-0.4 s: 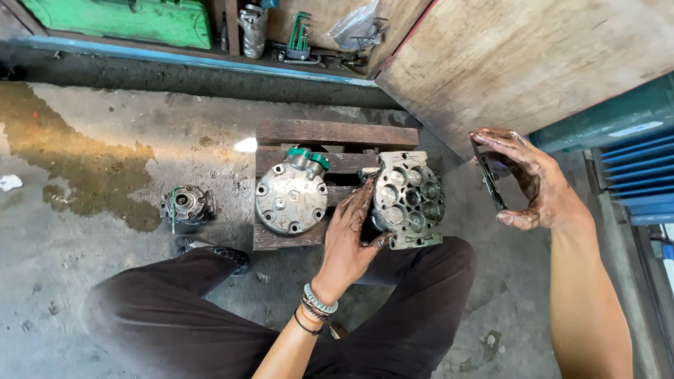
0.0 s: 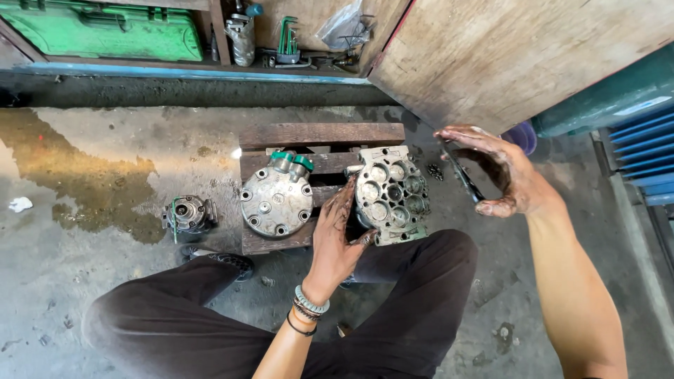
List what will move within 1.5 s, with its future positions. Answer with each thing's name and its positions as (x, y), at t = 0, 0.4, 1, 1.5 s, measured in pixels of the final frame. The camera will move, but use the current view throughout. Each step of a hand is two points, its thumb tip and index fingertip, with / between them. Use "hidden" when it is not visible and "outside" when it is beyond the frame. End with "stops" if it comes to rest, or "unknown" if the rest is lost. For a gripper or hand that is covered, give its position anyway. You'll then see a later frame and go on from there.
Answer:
dark round metal valve plate: (461, 173) (435, 178) (423, 180) (402, 193)
right hand: (475, 212)/(448, 137) (454, 216)/(421, 142) (434, 220)/(411, 143) (397, 236)/(381, 160)

